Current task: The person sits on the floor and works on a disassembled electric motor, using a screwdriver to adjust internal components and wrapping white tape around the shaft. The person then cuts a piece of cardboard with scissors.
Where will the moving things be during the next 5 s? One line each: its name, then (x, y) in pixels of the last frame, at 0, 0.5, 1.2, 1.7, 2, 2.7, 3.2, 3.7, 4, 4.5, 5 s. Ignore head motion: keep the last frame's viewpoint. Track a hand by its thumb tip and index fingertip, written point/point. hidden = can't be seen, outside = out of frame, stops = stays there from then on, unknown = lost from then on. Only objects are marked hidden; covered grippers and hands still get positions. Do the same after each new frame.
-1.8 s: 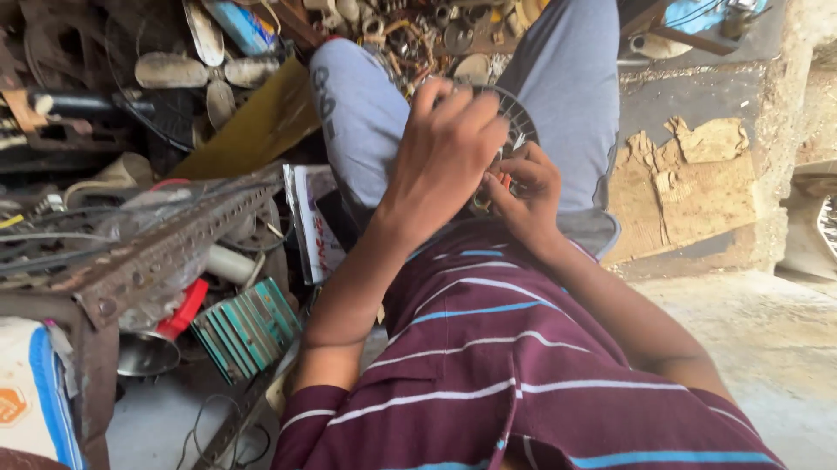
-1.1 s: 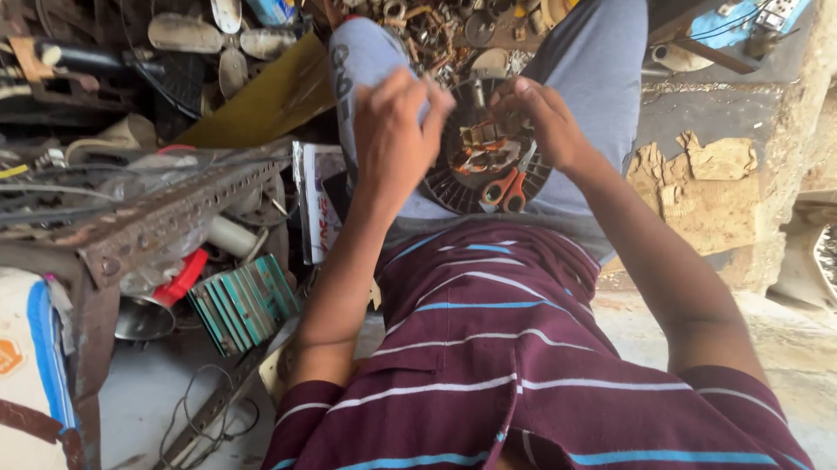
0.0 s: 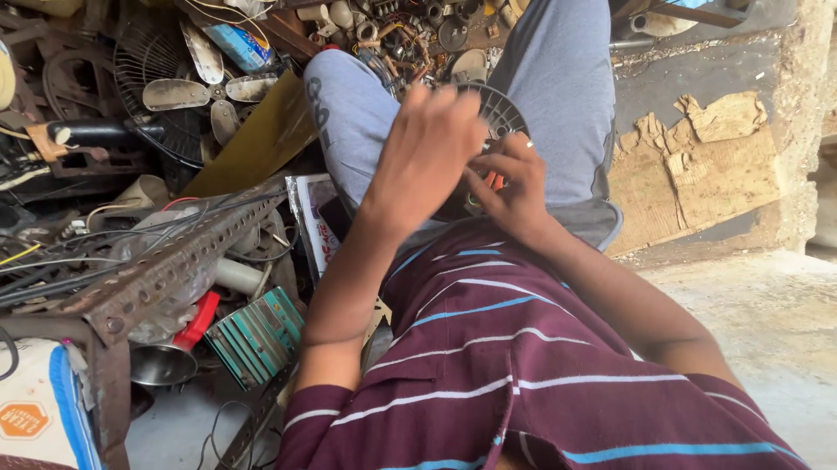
motor stator with metal shaft and copper windings: (487, 146) (461, 148) (476, 144) (468, 147) (467, 153) (474, 146) (449, 140) (472, 144) (457, 143) (464, 142) (469, 142)
left hand: (473, 131)/(461, 144) (449, 84)/(430, 83) (460, 201)/(458, 210) (478, 102)/(464, 99) (462, 99)/(448, 95) (476, 207)/(474, 193) (448, 201)/(439, 211) (459, 185)/(460, 186) (477, 100)/(463, 97) (439, 121)/(426, 124) (461, 189)/(456, 192)
right hand: (468, 172)/(473, 161) (493, 130)/(474, 131) (488, 193)/(476, 181) (484, 171)/(490, 162) (494, 149)/(496, 138) (498, 137)/(492, 122) (464, 193)/(453, 175) (471, 191)/(470, 178) (470, 166)/(474, 158) (499, 82)/(476, 117) (476, 193)/(473, 179)

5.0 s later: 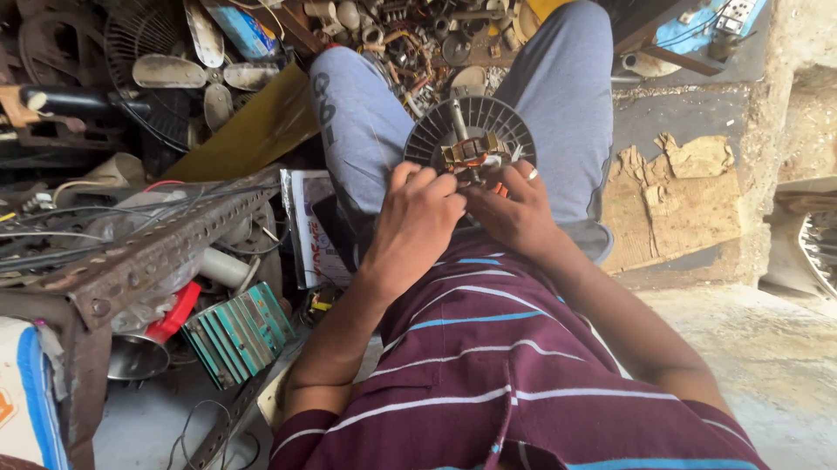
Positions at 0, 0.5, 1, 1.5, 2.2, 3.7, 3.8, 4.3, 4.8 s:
left hand: (462, 199)/(456, 202) (490, 86)/(476, 82) (508, 116)/(489, 103) (453, 88)/(439, 87) (470, 197)/(467, 187) (457, 218)/(450, 222) (464, 202)/(460, 210) (475, 118)/(458, 107) (445, 101)/(424, 97)
right hand: (475, 203)/(473, 189) (479, 177)/(487, 170) (483, 175)/(492, 173) (504, 127)/(486, 134) (492, 146)/(485, 123) (475, 207)/(459, 188) (479, 198)/(477, 186) (475, 182)/(481, 174) (508, 102)/(474, 133)

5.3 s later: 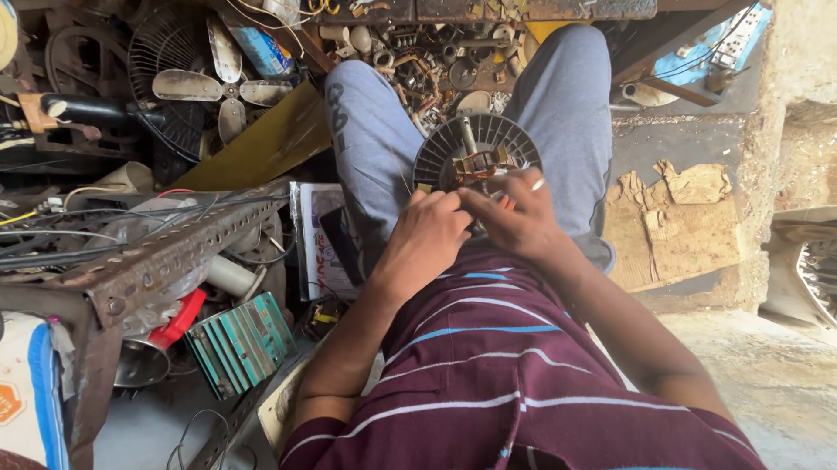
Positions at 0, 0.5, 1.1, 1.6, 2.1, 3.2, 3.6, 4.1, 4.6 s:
motor stator with metal shaft and copper windings: (480, 166) (469, 171) (466, 177) (476, 168) (468, 176) (471, 173) (488, 192) (467, 178) (473, 172)
left hand: (470, 232)/(464, 227) (490, 133)/(476, 128) (447, 137)/(433, 138) (473, 244)/(472, 237) (484, 141)/(474, 135) (467, 232)/(467, 222) (481, 169)/(483, 169) (465, 138)/(454, 131) (481, 229)/(477, 198)
right hand: (481, 207)/(466, 194) (484, 188)/(488, 185) (495, 123)/(469, 155) (485, 216)/(470, 201) (484, 198)/(493, 190) (496, 182)/(487, 172) (487, 200)/(492, 195) (504, 161)/(505, 159) (485, 134)/(479, 158)

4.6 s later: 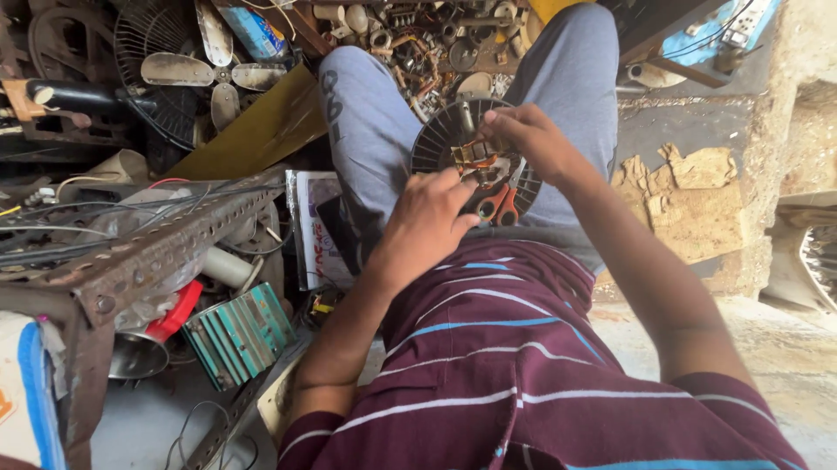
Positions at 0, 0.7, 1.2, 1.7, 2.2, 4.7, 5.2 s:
motor stator with metal shaft and copper windings: (475, 155) (468, 183) (460, 179) (461, 169) (470, 166) hidden (488, 162)
thin copper wire: hidden hidden hidden (368, 110) (386, 112) hidden hidden
left hand: (481, 218)/(477, 185) (481, 207)/(469, 217) (440, 211)/(421, 195) (457, 184)/(399, 123) (467, 182)/(443, 139) unknown
right hand: (488, 115)/(482, 140) (491, 155)/(484, 149) (459, 185)/(465, 151) (463, 179)/(470, 152) (469, 177)/(472, 138) unknown

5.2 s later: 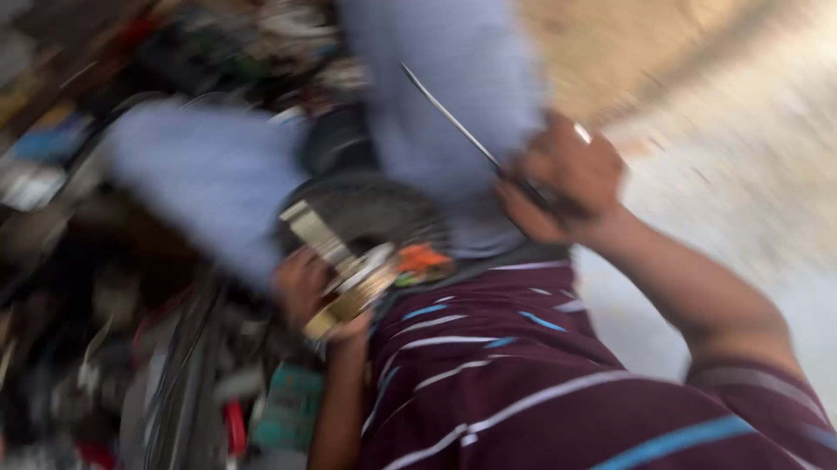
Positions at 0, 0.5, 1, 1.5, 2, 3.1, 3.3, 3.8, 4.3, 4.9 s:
motor stator with metal shaft and copper windings: (353, 287) (379, 292) (379, 292) (377, 267) (383, 274) (376, 270) (382, 279) (369, 287) (336, 285) (352, 276)
blue-handled screwdriver: (497, 167) (412, 217) (390, 207) stops
thin copper wire: hidden hidden hidden hidden hidden hidden hidden (257, 226) (322, 263) (332, 231)
left hand: (344, 314)/(332, 253) (302, 364)/(285, 315) (385, 317)/(336, 286) (404, 332)/(391, 343) (368, 241)/(359, 247) (339, 206)/(306, 209) (331, 203)/(297, 203) (332, 327)/(294, 277) (331, 325)/(301, 271) (403, 315)/(327, 288)
right hand: (492, 172)/(507, 165) (442, 253)/(436, 249) (420, 311)/(398, 307) (403, 308)/(381, 310) (407, 273)/(414, 274) (400, 275)/(407, 275) (414, 280)/(421, 267) (396, 277)/(386, 265) (364, 271)/(371, 247) (372, 293)/(363, 270)

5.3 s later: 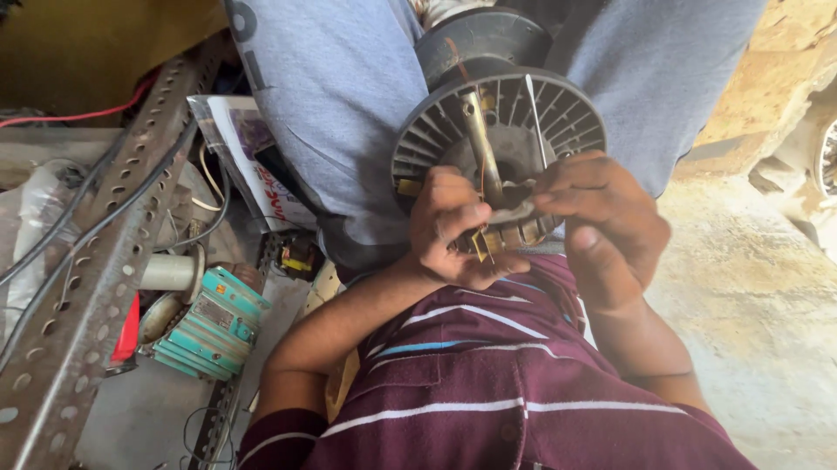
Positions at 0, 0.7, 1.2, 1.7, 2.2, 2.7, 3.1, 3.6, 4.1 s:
motor stator with metal shaft and copper windings: (507, 222) (518, 226) (489, 204) (473, 181) (483, 204) (482, 206) (484, 208) (492, 206) (511, 227)
left hand: (523, 270)/(482, 207) (513, 248)/(453, 156) (496, 106)/(482, 60) (496, 114)/(473, 76) (489, 112)/(469, 78) (482, 109)/(464, 76) (484, 109)/(466, 75) (466, 102)/(463, 87) (466, 157)/(430, 115)
right hand: (587, 237)/(551, 202) (518, 275)/(542, 218) (517, 283)/(542, 222) (515, 271)/(536, 227) (514, 270)/(538, 222) (502, 282)/(514, 235) (497, 286)/(512, 237) (522, 263)/(542, 218) (547, 227)/(549, 194)

